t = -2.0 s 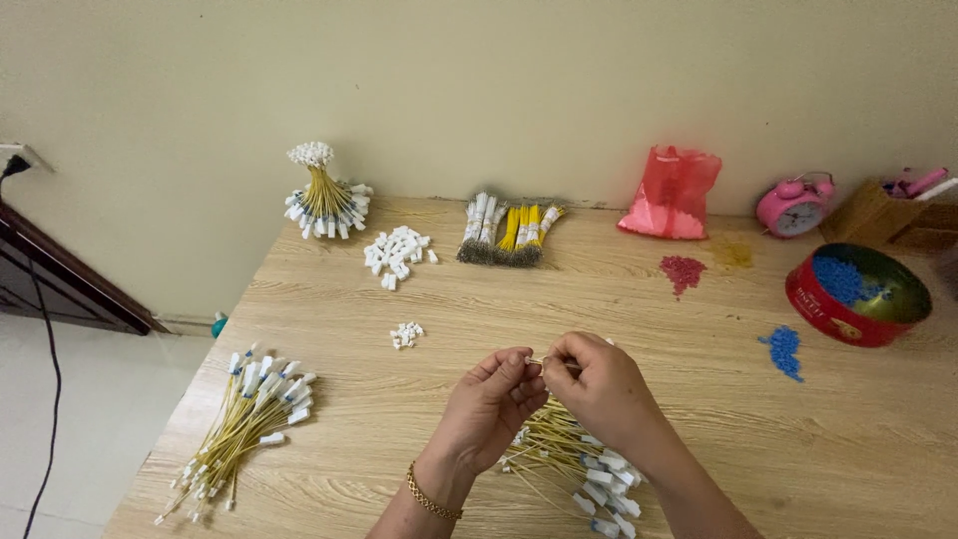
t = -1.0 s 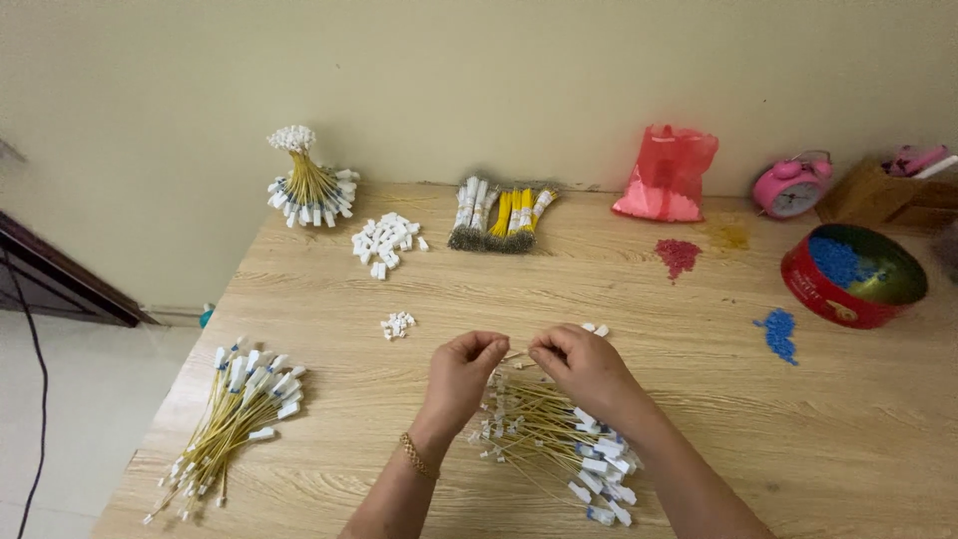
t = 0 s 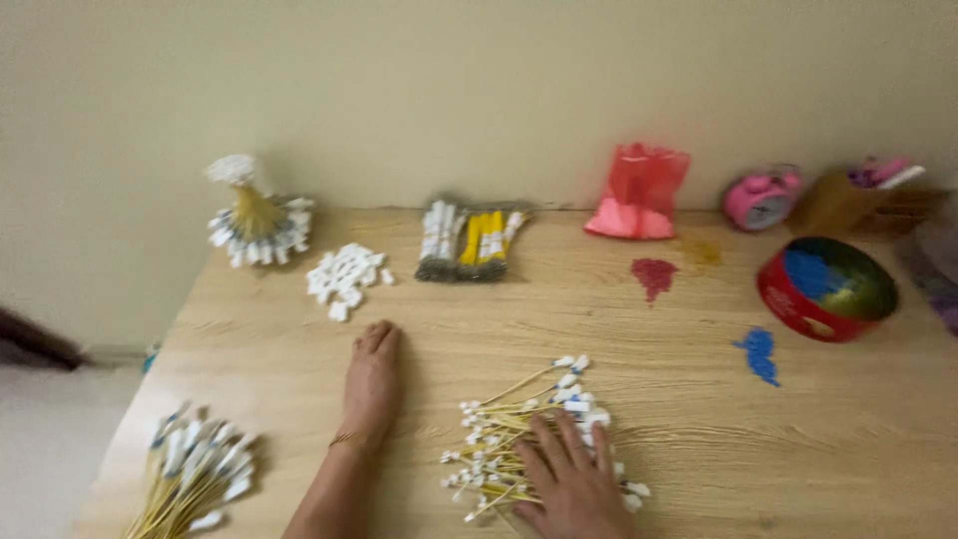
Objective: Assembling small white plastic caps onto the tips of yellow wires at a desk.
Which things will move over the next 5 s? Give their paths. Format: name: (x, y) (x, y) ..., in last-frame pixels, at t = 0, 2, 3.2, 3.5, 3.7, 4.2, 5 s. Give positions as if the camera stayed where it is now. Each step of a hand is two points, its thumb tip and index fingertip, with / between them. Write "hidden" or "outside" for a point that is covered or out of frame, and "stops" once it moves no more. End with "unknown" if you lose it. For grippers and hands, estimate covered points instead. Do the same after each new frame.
pile of yellow wires with white connectors: (531, 442) (562, 460) (529, 375) (533, 365) (541, 367) (520, 376) (520, 376)
heap of tiny red pieces: (653, 275) (653, 275) hidden hidden hidden (682, 418) (666, 366)
left hand: (386, 353)/(394, 328) (515, 534)/(518, 400) (489, 414)/(477, 351) (498, 399)/(483, 340) (503, 400)/(484, 342) (452, 462)/(446, 430) (449, 455)/(446, 429)
right hand: (516, 506)/(522, 436) outside (630, 266)/(633, 260) (640, 335)/(643, 325) (653, 385)/(655, 369) (691, 465)/(687, 433) (711, 411)/(695, 393)

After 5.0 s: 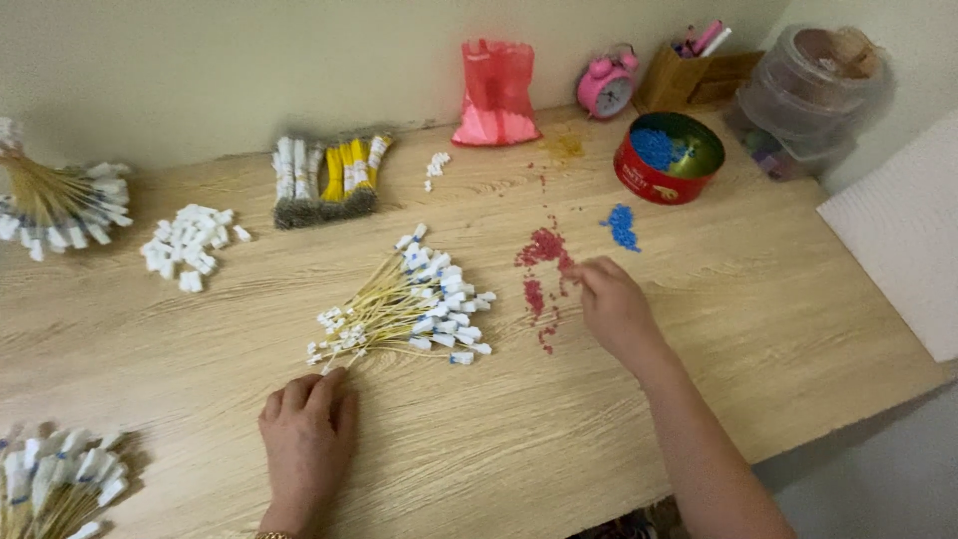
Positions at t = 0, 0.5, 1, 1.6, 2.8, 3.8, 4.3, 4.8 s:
yellow wire with white ends: hidden hidden hidden (412, 353) (383, 383) stops
left hand: (349, 397)/(341, 374) (353, 397)/(344, 375) (340, 389)/(326, 367) (357, 334)/(348, 327) (361, 373)/(366, 373) (357, 370)/(352, 355) (360, 371)/(358, 363) (355, 369)/(354, 357)
right hand: (583, 291)/(568, 279) (660, 401)/(664, 394) (577, 362)/(585, 357) (500, 368)/(490, 363) (389, 390)/(381, 377) stops

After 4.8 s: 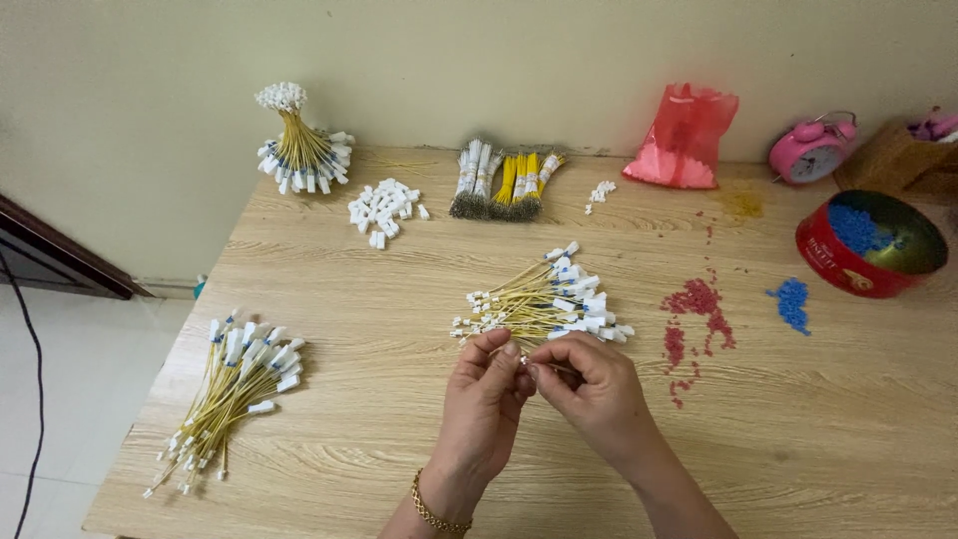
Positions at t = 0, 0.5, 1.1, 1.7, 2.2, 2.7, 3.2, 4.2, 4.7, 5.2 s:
pile of yellow wires with white connectors: (543, 301) (543, 301) (543, 301) (551, 299) (543, 277) (538, 269) stops
yellow wire with white ends: (527, 362) (527, 364) (527, 365) (550, 396) stops
yellow wire with white ends: hidden hidden hidden hidden (536, 340) (536, 340) (536, 332) (529, 362) (534, 366) (530, 381)
left hand: (507, 348)/(506, 337) (511, 353)/(510, 343) (512, 361)/(509, 346) (493, 295)/(489, 284) (482, 269)/(485, 268) (502, 266)/(500, 262) (473, 311)/(476, 301) (505, 354)/(511, 349) (516, 366)/(511, 345) (510, 377)/(505, 345)
right hand: (536, 371)/(535, 363) (532, 373)/(533, 363) (530, 375)/(525, 369) (542, 369)/(541, 351) (574, 332)/(572, 316) (704, 407)/(708, 397) (663, 372)/(675, 369) (535, 370)/(535, 357) (536, 374)/(536, 358) (538, 391)/(530, 380)

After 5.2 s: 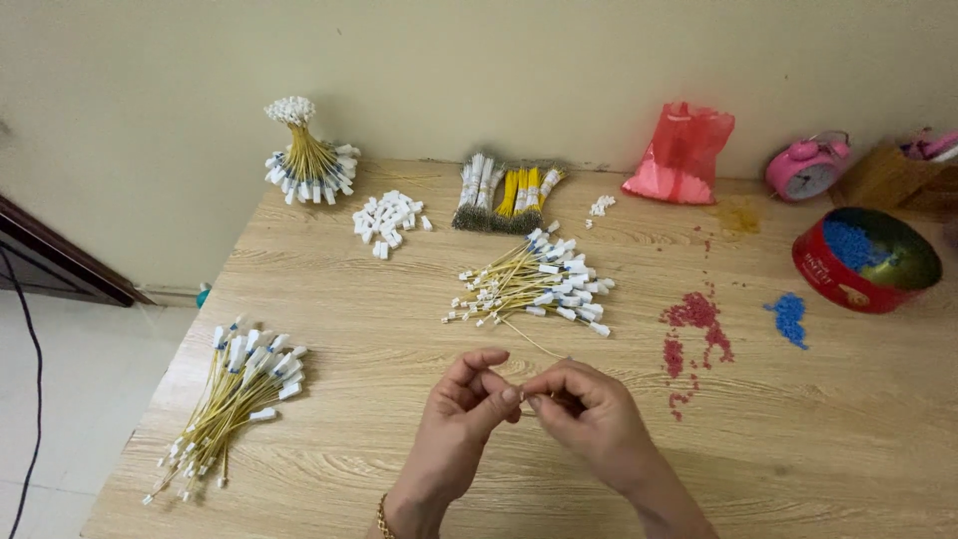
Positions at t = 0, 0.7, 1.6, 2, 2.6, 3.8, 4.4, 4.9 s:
yellow wire with white ends: (527, 395) (555, 423) stops
yellow wire with white ends: (533, 341) (541, 349) (541, 352) (517, 363) (522, 371) (518, 386) (552, 399) (552, 399)
left hand: (507, 390)/(502, 359) (495, 328)/(509, 320) (505, 353)/(509, 342) (500, 362)/(503, 357) (499, 372)/(499, 356) (509, 384)/(508, 354) (501, 321)/(494, 312) (502, 322)/(496, 311)
right hand: (534, 404)/(527, 394) (567, 405)/(558, 393) (638, 371)/(645, 375) (537, 383)/(537, 377) (528, 381)/(524, 367) (521, 391)/(515, 388) (599, 390)/(598, 377) (671, 397)/(686, 399)

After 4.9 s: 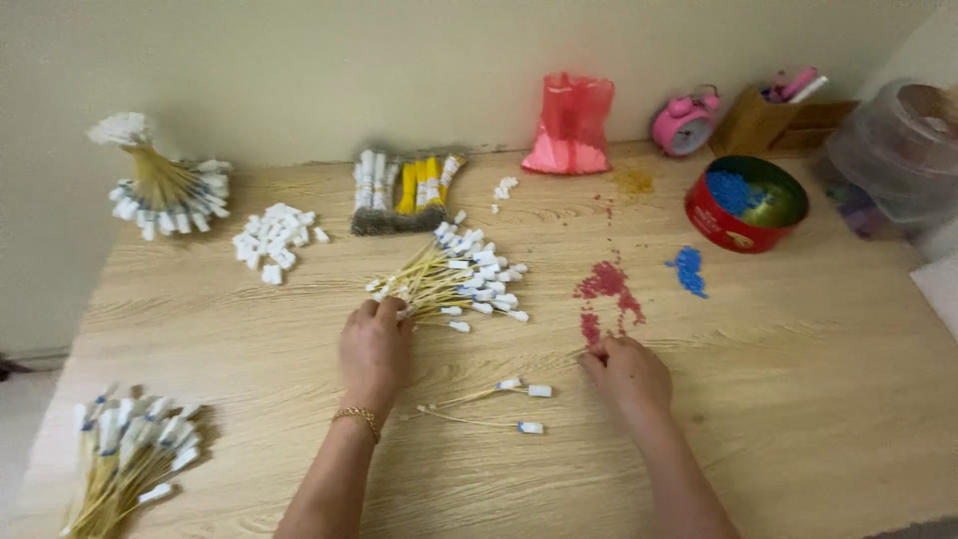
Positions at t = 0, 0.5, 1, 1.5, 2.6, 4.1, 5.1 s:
yellow wire with white ends: hidden hidden hidden hidden (438, 366) (473, 430) (473, 430)
left hand: (407, 318)/(398, 308) (380, 326)/(372, 323) (391, 309)/(385, 299) (371, 312)/(364, 303) (417, 359)/(431, 370) (382, 279)/(383, 274) (397, 364)/(402, 350)
right hand: (584, 357)/(598, 355) (573, 347)/(577, 345) (536, 350)/(527, 341) (534, 355)/(525, 347) (440, 374)/(435, 358) (614, 374)/(609, 358) (563, 364)/(563, 360)

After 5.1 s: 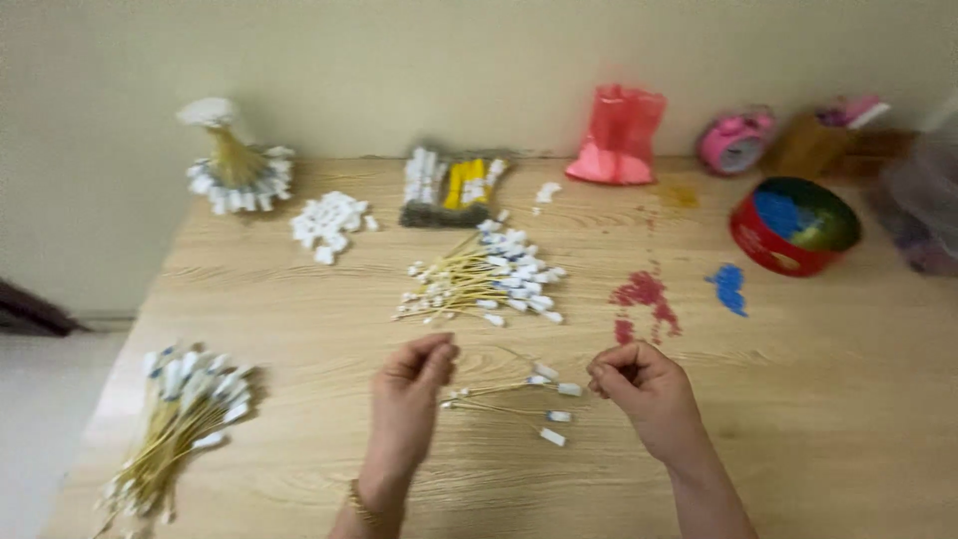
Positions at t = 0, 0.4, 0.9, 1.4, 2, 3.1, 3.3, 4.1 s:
yellow wire with white ends: (506, 352) (485, 357) (481, 361) (483, 373) (480, 382) (508, 407) (508, 407) hidden
yellow wire with white ends: hidden hidden hidden hidden hidden (458, 239) (466, 234) (506, 364)
left hand: (444, 350)/(450, 338) (461, 365)/(466, 353) (460, 366)/(461, 350) (467, 375)/(461, 349) (462, 378)/(458, 346) (417, 246)/(416, 241) (423, 241)/(419, 230) (454, 363)/(459, 354)
right hand: (601, 371)/(601, 367) (507, 368)/(503, 360) (492, 368)/(485, 352) (483, 378)/(482, 365) (488, 386)/(476, 381) (667, 386)/(669, 376) (639, 383)/(645, 377) (572, 372)/(567, 357)

